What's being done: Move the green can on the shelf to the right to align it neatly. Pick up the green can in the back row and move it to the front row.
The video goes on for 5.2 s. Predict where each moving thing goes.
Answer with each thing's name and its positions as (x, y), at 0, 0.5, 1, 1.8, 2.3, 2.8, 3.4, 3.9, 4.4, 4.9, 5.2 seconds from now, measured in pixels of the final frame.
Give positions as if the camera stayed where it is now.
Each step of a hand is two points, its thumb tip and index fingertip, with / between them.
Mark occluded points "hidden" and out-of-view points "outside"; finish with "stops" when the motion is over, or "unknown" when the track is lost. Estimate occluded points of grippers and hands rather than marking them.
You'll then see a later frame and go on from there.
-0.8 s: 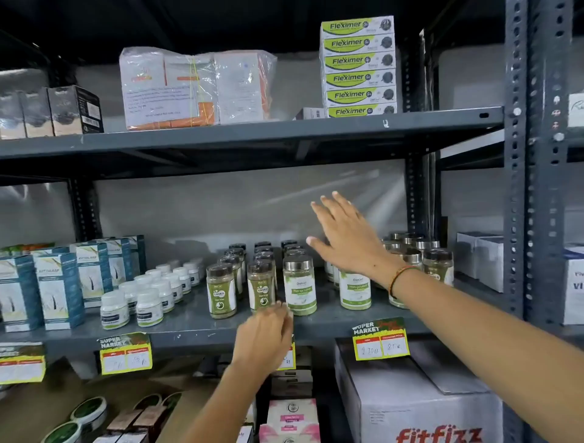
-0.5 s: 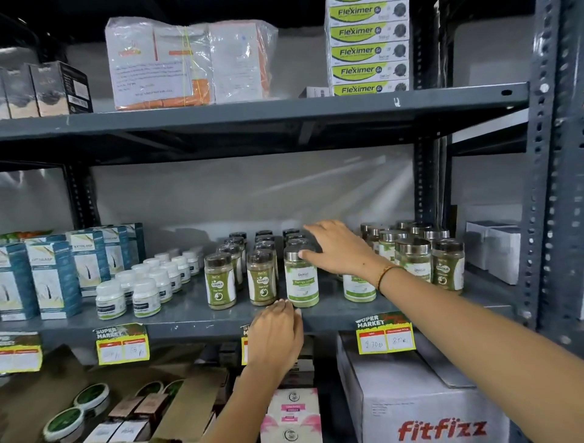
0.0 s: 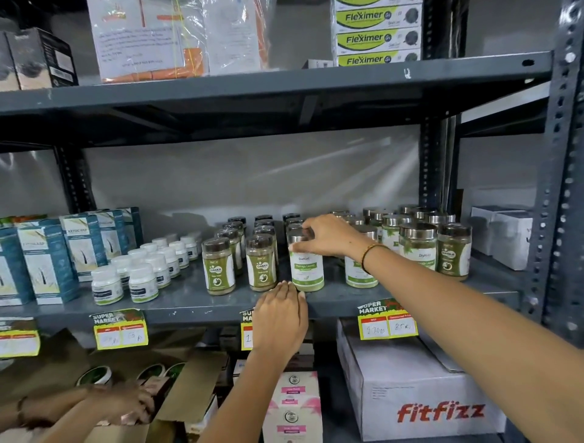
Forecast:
green jar with white label and silver lid: (307, 261) (330, 253) (473, 250) (495, 259) stops
olive green jar with dark lid: (454, 251) (454, 251) (454, 251) (454, 251) (454, 251) (455, 250) (437, 181) (312, 232) (306, 260) stops
right hand: (288, 247)/(310, 242) (315, 232)/(329, 218) (443, 226)/(466, 217) (472, 242)/(500, 229) (463, 225)/(497, 217) (440, 238)/(447, 228) (424, 173)/(427, 151) (307, 221)/(304, 200) (299, 247)/(295, 230) (292, 248)/(294, 222) (315, 219)/(319, 199)

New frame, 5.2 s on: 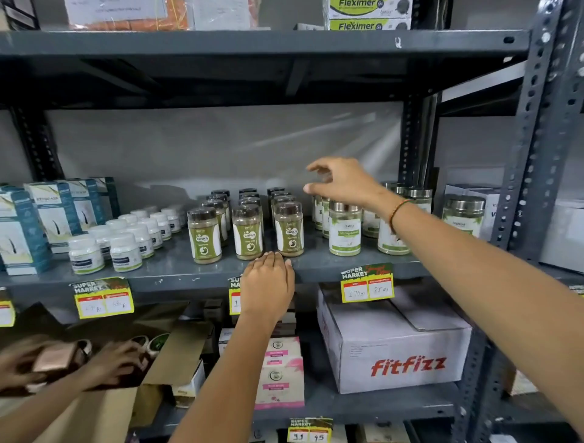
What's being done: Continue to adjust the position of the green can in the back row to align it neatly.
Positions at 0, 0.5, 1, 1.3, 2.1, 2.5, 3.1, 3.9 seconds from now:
green jar with white label and silver lid: (463, 219) (463, 219) (459, 228) (448, 227) (448, 222) stops
green jar with white label and silver lid: (391, 237) (391, 237) (391, 237) (391, 237) (404, 227) (401, 227) stops
right hand: (303, 187)/(307, 169) (423, 195)/(447, 188) (442, 208)/(454, 203) (431, 211)/(440, 201) (384, 203)/(392, 189) (382, 209)/(393, 200) (332, 186)/(341, 168) (278, 220)/(284, 202)

